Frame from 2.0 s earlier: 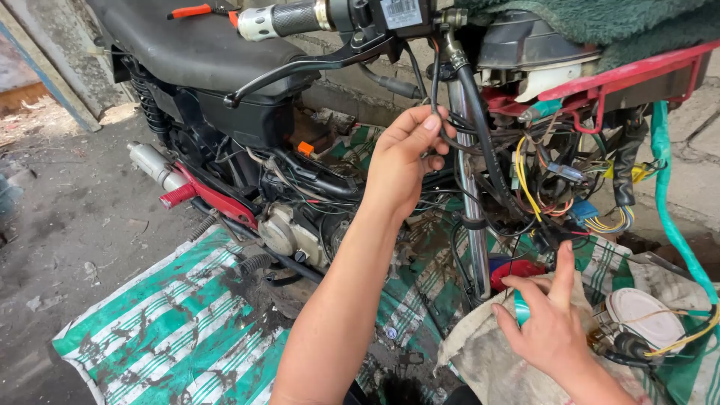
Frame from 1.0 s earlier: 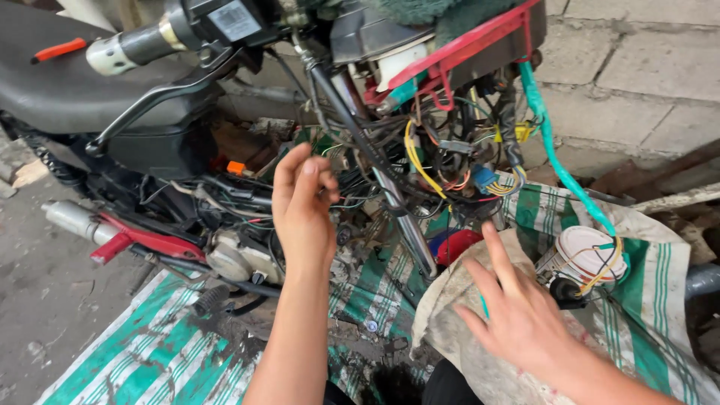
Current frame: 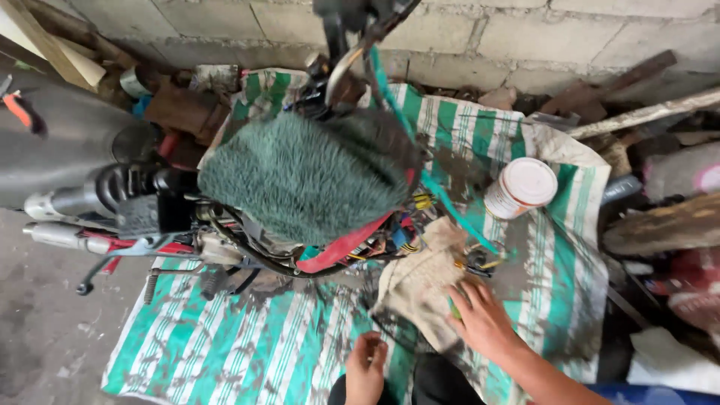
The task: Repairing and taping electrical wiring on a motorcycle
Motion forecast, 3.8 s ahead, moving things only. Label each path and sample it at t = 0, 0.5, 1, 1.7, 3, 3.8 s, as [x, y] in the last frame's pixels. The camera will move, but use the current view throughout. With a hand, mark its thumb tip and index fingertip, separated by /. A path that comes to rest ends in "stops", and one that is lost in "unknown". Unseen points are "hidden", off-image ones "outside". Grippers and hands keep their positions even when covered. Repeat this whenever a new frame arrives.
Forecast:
left hand: [382, 344]/[380, 336] outside [449, 366]/[488, 365] [527, 340]/[492, 320] outside outside
right hand: [448, 315]/[448, 289] [458, 329]/[475, 292] [509, 368]/[477, 341] [484, 352]/[427, 349] outside outside

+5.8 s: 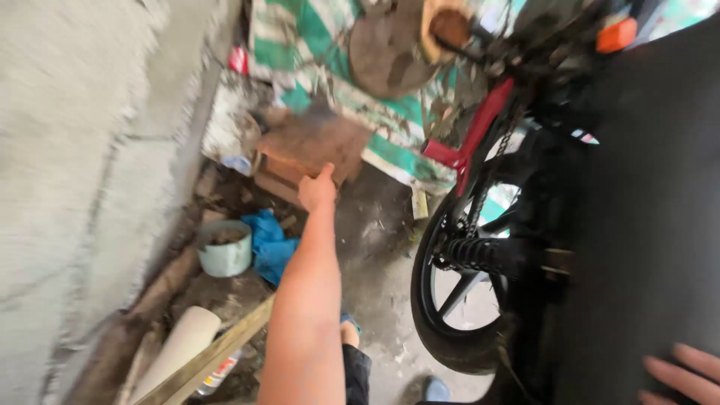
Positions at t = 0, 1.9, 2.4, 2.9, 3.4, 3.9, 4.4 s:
small wooden stool: [313, 149] hidden hidden [659, 231] [676, 84] [660, 56] [660, 56]
right hand: [699, 400]/[659, 362] outside outside outside outside outside outside

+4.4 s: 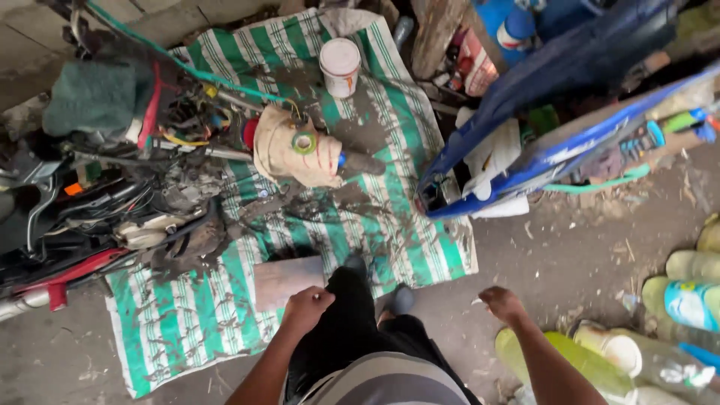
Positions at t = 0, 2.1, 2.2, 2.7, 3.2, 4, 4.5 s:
small wooden stool: [288, 281] [288, 281] [288, 281] [288, 281] [288, 281] [261, 293] [301, 303]
paint bucket with white lid: [340, 66] [327, 11] [330, 16] [359, 151] [244, 326] [270, 305] [308, 313]
left hand: [329, 295]/[326, 299] [396, 190]/[405, 198] [392, 201]/[402, 208] [380, 307]/[390, 306] [327, 303]/[334, 298] [274, 319]/[286, 309] [319, 327]/[329, 316]
right hand: [477, 294]/[477, 294] [369, 37]/[371, 36] [373, 31]/[374, 29] [371, 89]/[365, 103] [284, 282]/[277, 276] [278, 261]/[286, 255] [305, 273]/[308, 259]

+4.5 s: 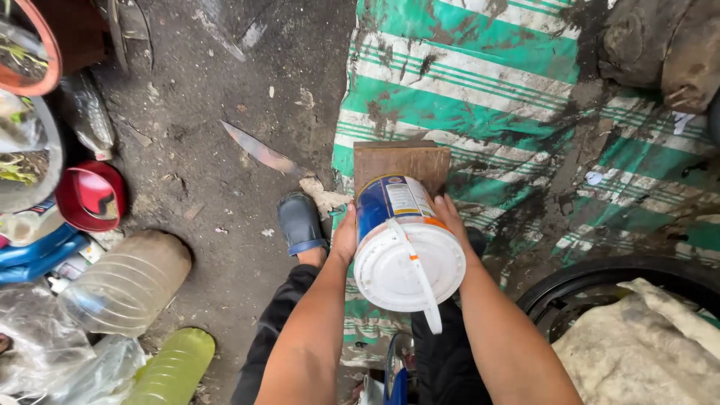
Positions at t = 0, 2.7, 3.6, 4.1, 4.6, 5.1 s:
small wooden stool: [402, 166] outside hidden hidden hidden hidden
left hand: [351, 197]/[353, 201] outside/[608, 379] [536, 238]/[541, 245] [575, 260]/[570, 254] outside unknown
right hand: [441, 194]/[449, 193] outside unknown

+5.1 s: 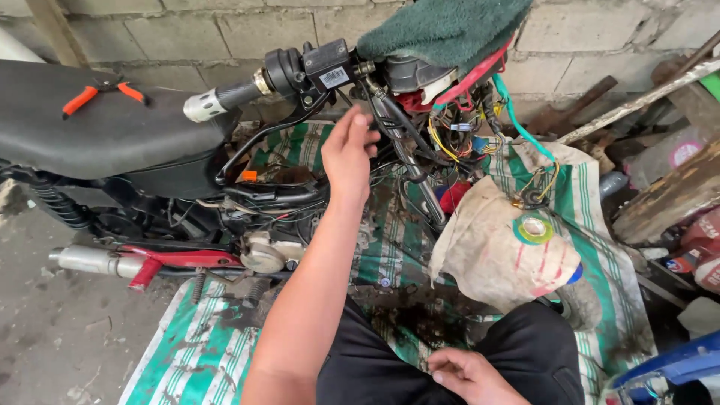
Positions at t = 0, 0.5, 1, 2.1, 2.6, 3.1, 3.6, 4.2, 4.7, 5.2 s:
black cable with brass terminals: [377, 118] [367, 106] [374, 120] [415, 223] [424, 213] [422, 208] [395, 198] [418, 193] [403, 197] [396, 204]
left hand: [361, 122]/[358, 110] [356, 88]/[359, 87] [364, 98]/[367, 97] [410, 242]/[414, 225] [418, 237]/[431, 223] [408, 227]/[424, 225] [385, 213]/[388, 209] [401, 213]/[403, 217] [391, 233]/[395, 237] [380, 239]/[386, 250]
right hand: [434, 373]/[425, 365] [435, 367]/[424, 361] [422, 322]/[410, 317] [428, 355]/[418, 348] [435, 367]/[426, 360] [430, 352]/[419, 343] [439, 364]/[432, 358] [429, 341]/[423, 341] [430, 340]/[426, 343] [434, 344]/[433, 346]

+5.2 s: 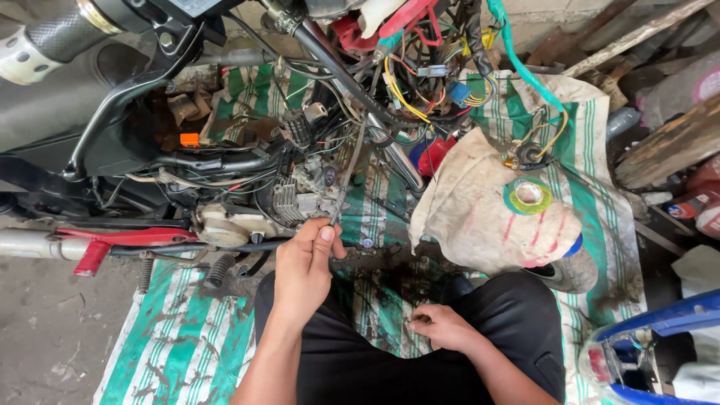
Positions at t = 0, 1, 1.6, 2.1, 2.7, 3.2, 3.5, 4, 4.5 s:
black cable with brass terminals: [349, 180] [380, 137] [375, 176] [375, 186] [364, 201] [365, 211] [362, 211] [346, 165] [346, 165]
left hand: [327, 228]/[339, 239] [364, 180]/[368, 180] [343, 209]/[358, 191] [348, 235]/[362, 221] [347, 249]/[361, 238] [354, 256]/[362, 240] [359, 261]/[362, 240] [353, 243]/[346, 219] [368, 288]/[400, 276]
right hand: [409, 323]/[409, 323] [406, 320]/[404, 320] [402, 319]/[402, 321] [406, 319]/[408, 324] [407, 319]/[408, 324] [406, 319]/[407, 325] [407, 319]/[408, 326] [405, 312]/[402, 306] [377, 269]/[369, 254]

